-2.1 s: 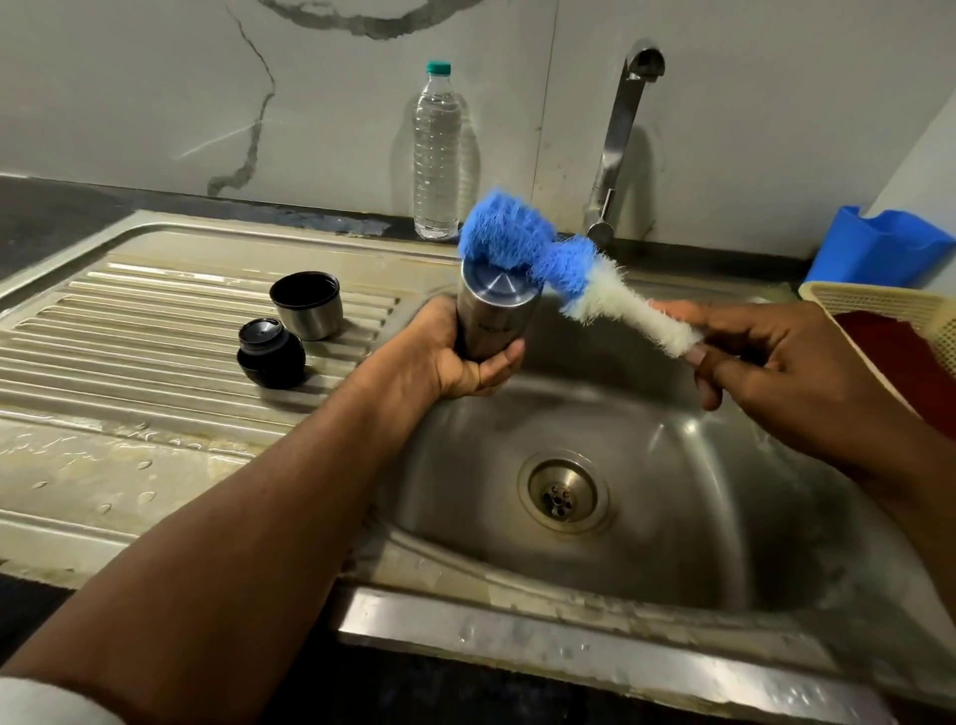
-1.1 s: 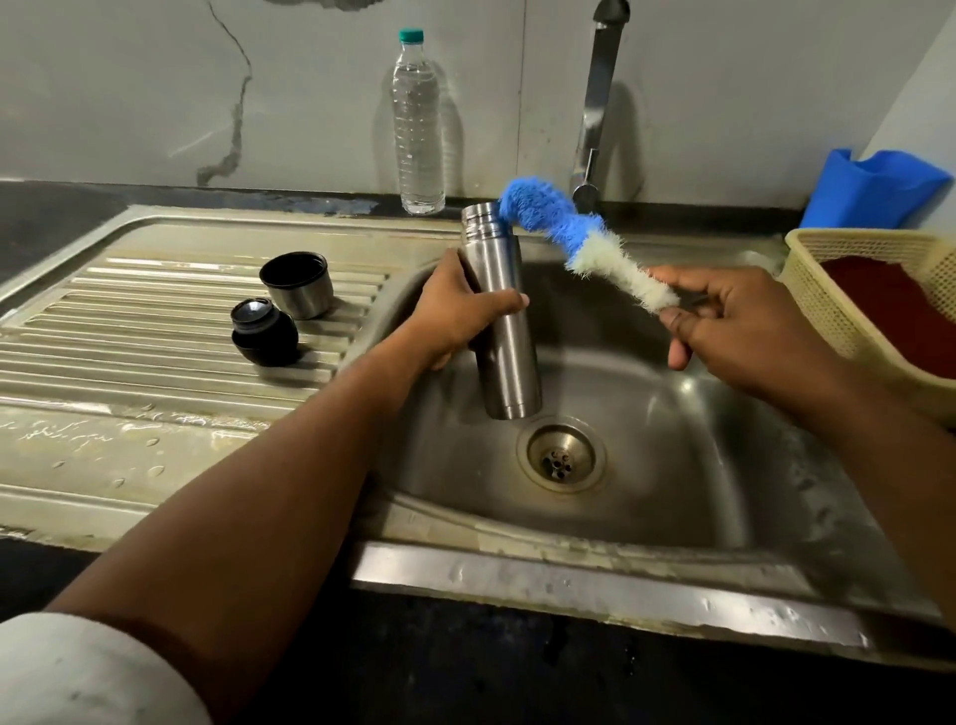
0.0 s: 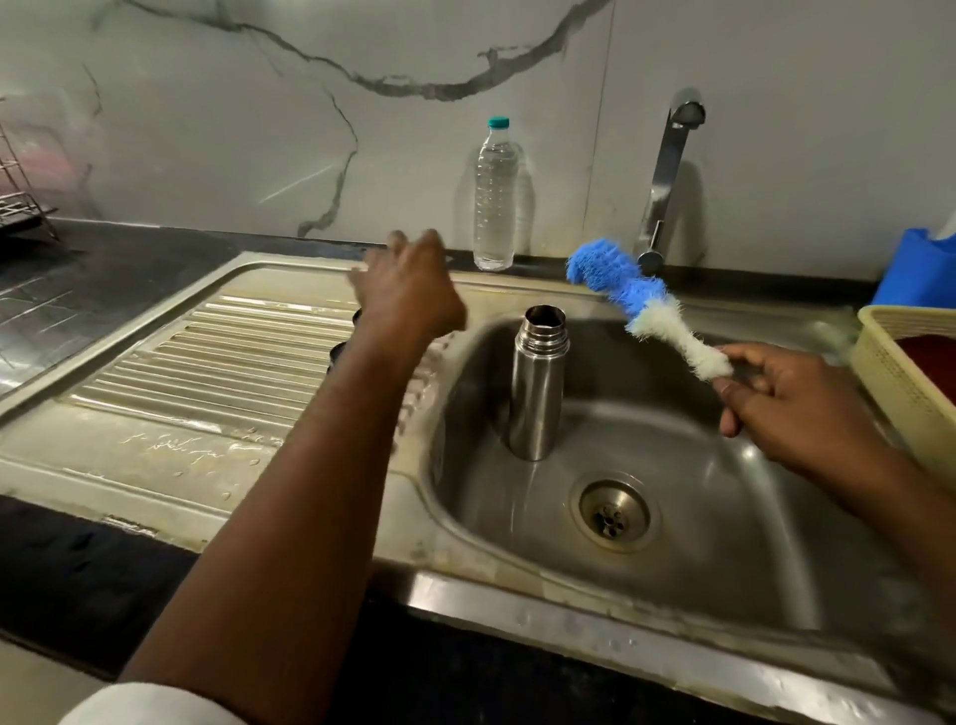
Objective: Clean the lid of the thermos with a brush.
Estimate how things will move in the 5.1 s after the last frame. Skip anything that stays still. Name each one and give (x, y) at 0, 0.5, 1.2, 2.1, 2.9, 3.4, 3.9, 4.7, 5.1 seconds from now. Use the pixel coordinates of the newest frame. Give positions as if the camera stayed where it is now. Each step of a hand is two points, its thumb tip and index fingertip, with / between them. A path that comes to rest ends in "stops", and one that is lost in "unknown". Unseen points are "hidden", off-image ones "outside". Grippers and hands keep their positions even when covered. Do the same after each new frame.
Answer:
blue and white bottle brush: (666, 324) (664, 318) (700, 289) (653, 301) (668, 286) (663, 288) stops
steel cup lid with black lining: (413, 307) (445, 284) (582, 263) (554, 255) (575, 245) (573, 247) (559, 241) (566, 249) (561, 263)
left hand: (459, 318)/(433, 253) (459, 306)/(427, 259) (592, 257)/(580, 263) (547, 247)/(566, 251) (564, 248)/(581, 248) (561, 249)/(578, 252) (540, 239)/(568, 240) (565, 242)/(567, 246) (584, 260)/(554, 244)
right hand: (718, 380)/(698, 353) (720, 377)/(698, 344) (746, 328)/(734, 287) (689, 345)/(679, 304) (704, 335)/(683, 304) (701, 337)/(675, 311) (695, 339)/(668, 312) (705, 335)/(677, 312) (706, 335)/(684, 298)

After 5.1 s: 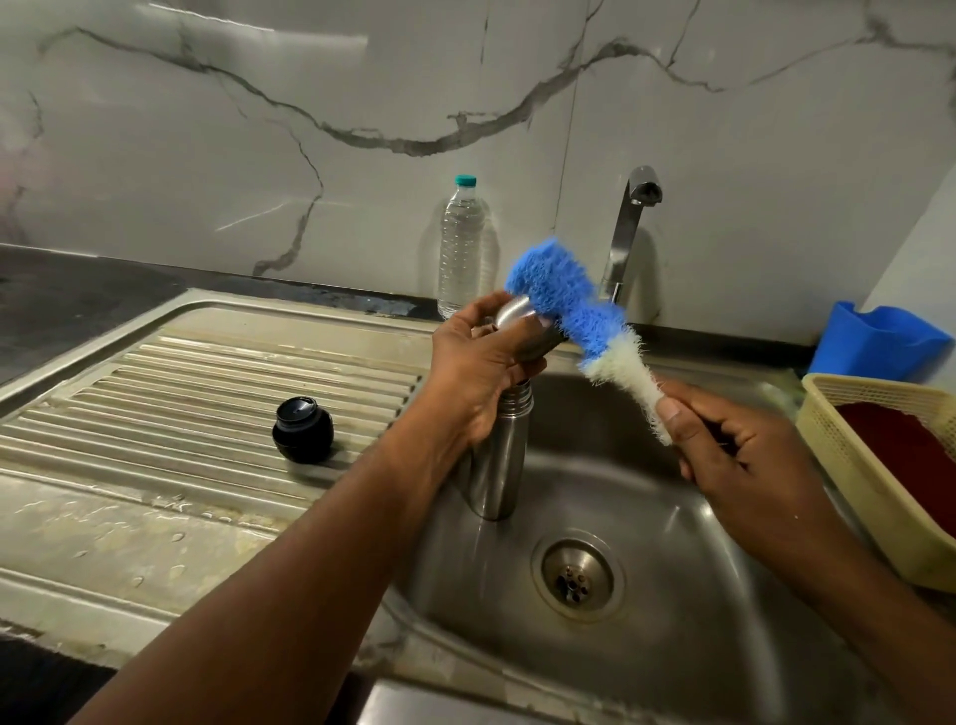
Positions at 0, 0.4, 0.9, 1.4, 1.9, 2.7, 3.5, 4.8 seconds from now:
blue and white bottle brush: (621, 362) (626, 366) (621, 371) (635, 364) (613, 378) (641, 361) (639, 360) (654, 347)
steel cup lid with black lining: (526, 324) (533, 333) (523, 326) (524, 318) (521, 335) (527, 308) (537, 325) (540, 291)
left hand: (549, 325)/(519, 304) (556, 361)/(528, 307) (543, 333)/(520, 306) (546, 339)/(529, 289) (554, 355)/(518, 294) (542, 341)/(524, 284) (559, 375)/(519, 296) (554, 309)/(557, 280)
right hand: (669, 407)/(646, 368) (682, 409)/(661, 360) (679, 409)/(649, 401) (687, 394)/(663, 405) (673, 406)/(646, 376) (690, 389)/(671, 416) (696, 392)/(669, 371) (711, 380)/(679, 366)

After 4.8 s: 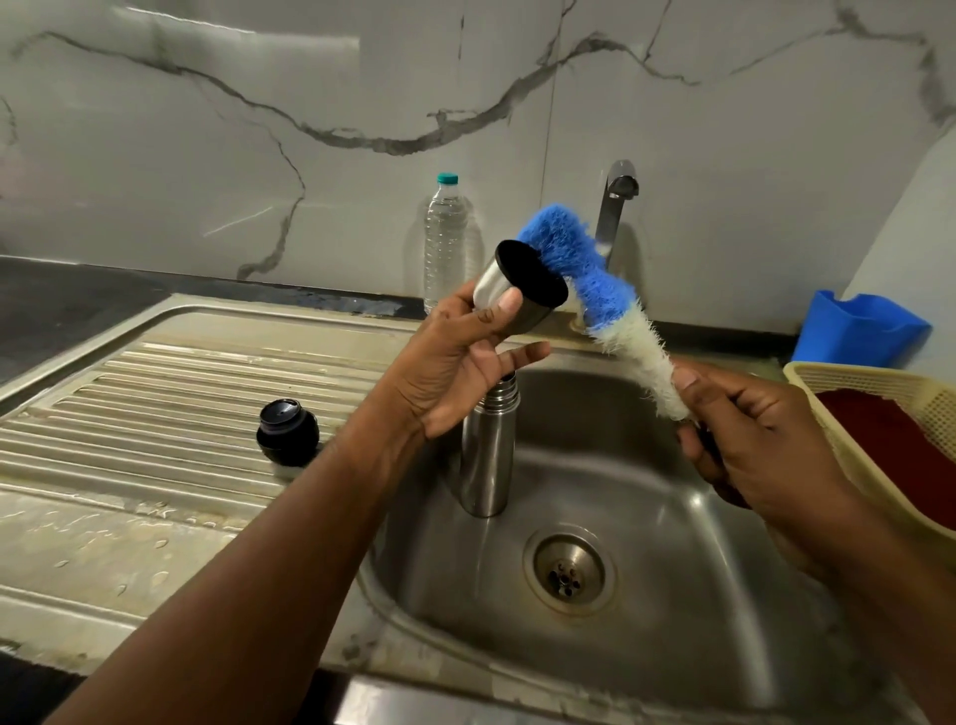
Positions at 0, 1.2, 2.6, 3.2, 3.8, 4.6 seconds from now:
blue and white bottle brush: (633, 338) (600, 366) (614, 380) (590, 397) (654, 354) (631, 404)
steel cup lid with black lining: (520, 286) (500, 318) (526, 310) (507, 314) (460, 309) (486, 566)
left hand: (532, 302)/(537, 274) (495, 264)/(496, 324) (518, 316)/(518, 291) (508, 326)/(494, 282) (477, 354)/(467, 283) (497, 597)/(489, 540)
right hand: (689, 369)/(658, 356) (643, 407)/(645, 351) (655, 408)/(640, 385) (624, 431)/(609, 399) (700, 378)/(676, 383) (661, 414)/(652, 418)

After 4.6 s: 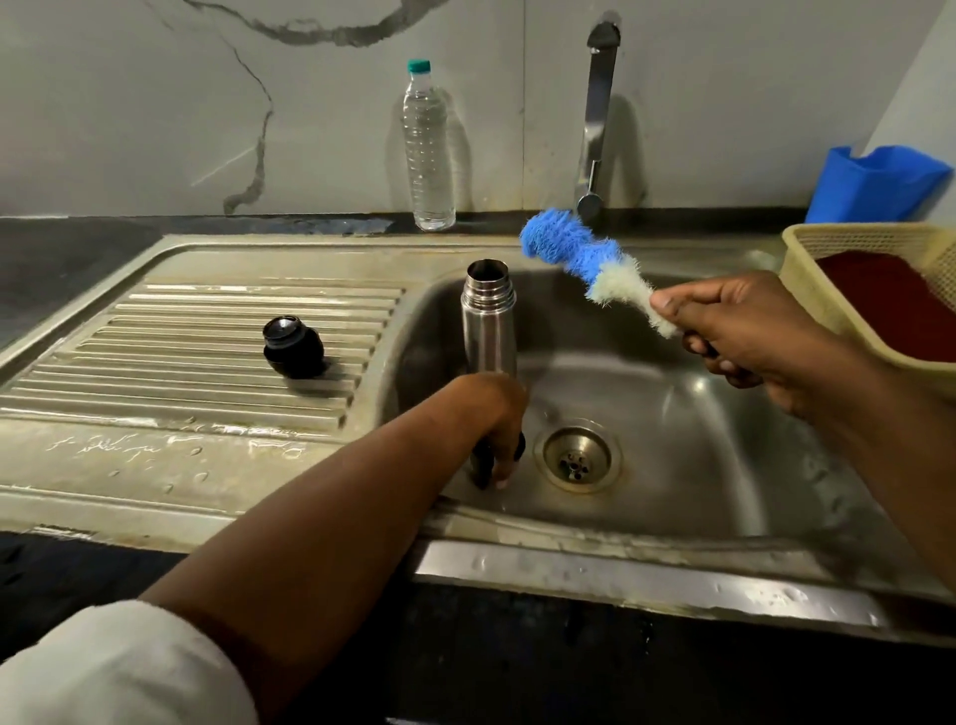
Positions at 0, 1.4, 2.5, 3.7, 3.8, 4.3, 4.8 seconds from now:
blue and white bottle brush: (623, 284) (584, 272) (595, 248) (589, 243) (595, 235) (596, 238) (603, 232)
black thermos stopper: (293, 347) (350, 276) (486, 231) (472, 217) (486, 223) (489, 222) (479, 219)
left hand: (508, 480)/(498, 434) (358, 315)/(338, 270) (494, 224)/(496, 203) (522, 225)/(497, 204) (511, 217)/(498, 204) (510, 223)/(499, 211) (518, 251)/(491, 200)
right hand: (653, 289)/(645, 296) (622, 292)/(611, 271) (633, 278)/(630, 230) (626, 278)/(627, 221) (628, 272)/(630, 219) (628, 275)/(625, 227) (629, 266)/(640, 211)

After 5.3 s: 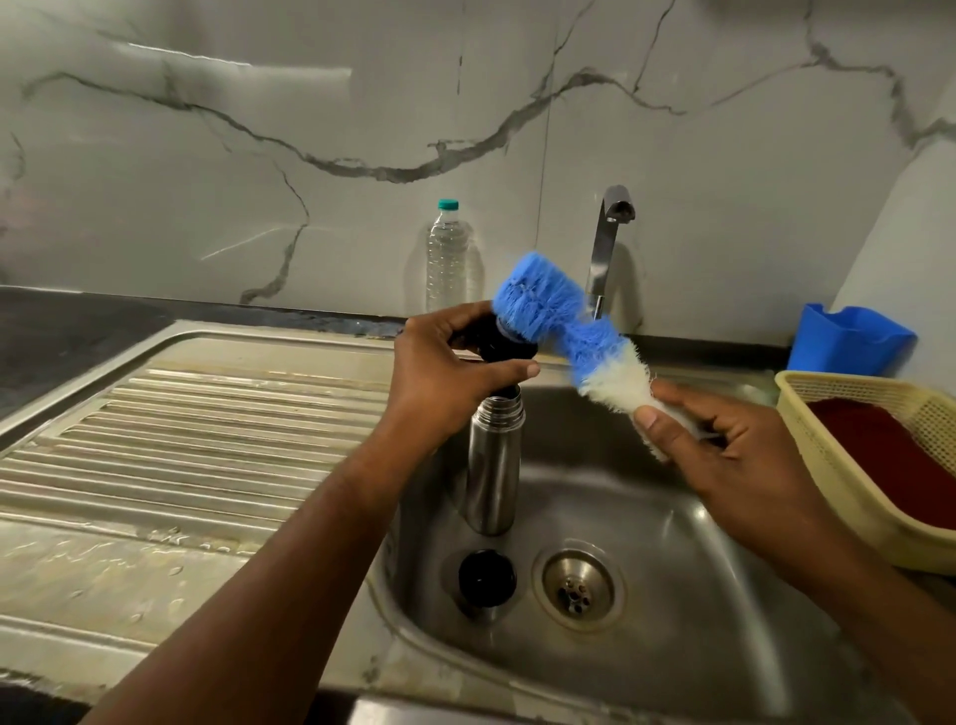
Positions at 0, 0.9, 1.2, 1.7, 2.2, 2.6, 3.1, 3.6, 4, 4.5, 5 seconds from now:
blue and white bottle brush: (620, 380) (621, 385) (606, 390) (594, 395) (610, 385) (596, 395) (593, 400) (596, 400) (583, 404) (599, 393) (614, 379)
black thermos stopper: (505, 341) (502, 340) (495, 351) (483, 355) (488, 346) (489, 354) (477, 357) (471, 352) (476, 351) (483, 351) (493, 332)
left hand: (529, 368)/(506, 315) (539, 361)/(512, 309) (537, 365)/(510, 320) (531, 378)/(511, 344) (544, 360)/(504, 329) (543, 366)/(502, 351) (533, 366)/(495, 340) (528, 352)/(499, 322) (518, 368)/(486, 327) (530, 369)/(495, 324) (525, 360)/(500, 329)
right hand: (650, 421)/(644, 372) (647, 422)/(657, 367) (637, 425)/(649, 373) (628, 432)/(636, 377) (643, 423)/(652, 367) (627, 430)/(636, 376) (633, 429)/(635, 375) (639, 432)/(622, 388) (631, 434)/(618, 386) (642, 426)/(625, 383) (645, 418)/(637, 380)

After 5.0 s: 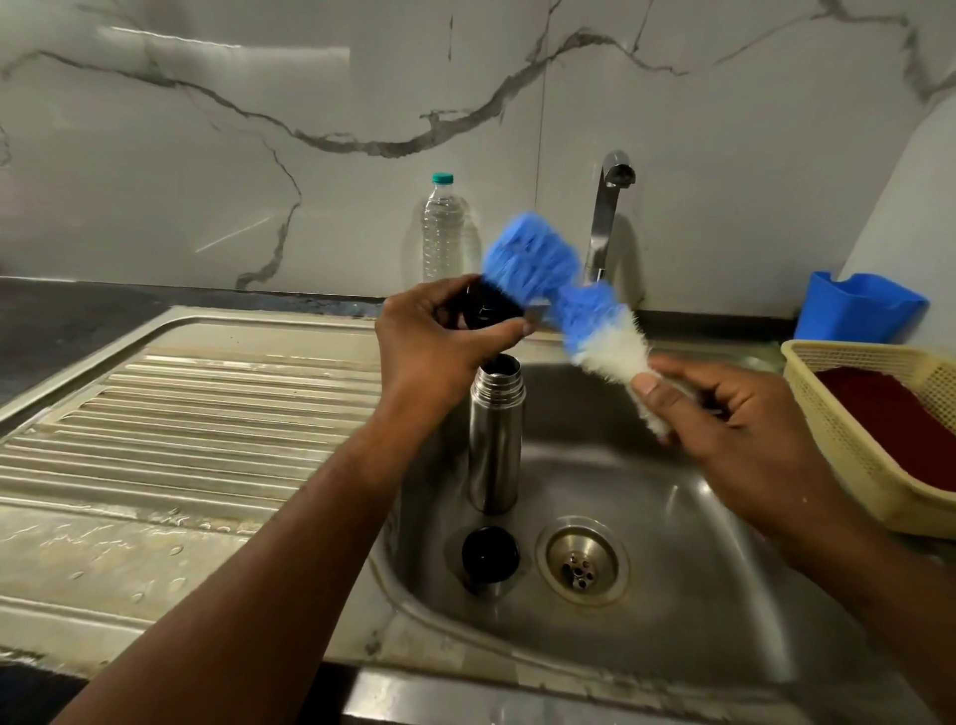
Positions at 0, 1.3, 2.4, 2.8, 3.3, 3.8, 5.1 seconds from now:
blue and white bottle brush: (614, 348) (604, 358) (599, 354) (654, 334) (673, 351) (648, 378) (647, 438)
black thermos stopper: (490, 305) (491, 309) (512, 317) (524, 291) (591, 459) (555, 593) (537, 593)
left hand: (523, 333)/(497, 302) (510, 307)/(498, 274) (497, 300)/(507, 282) (523, 320)/(505, 279) (585, 487)/(606, 420) (547, 619)/(566, 563) (588, 449)/(589, 410)
right hand: (646, 386)/(638, 349) (644, 381)/(632, 354) (643, 375)/(619, 366) (683, 359)/(665, 359) (700, 366)/(688, 368) (666, 393)/(662, 400) (722, 453)/(710, 412)

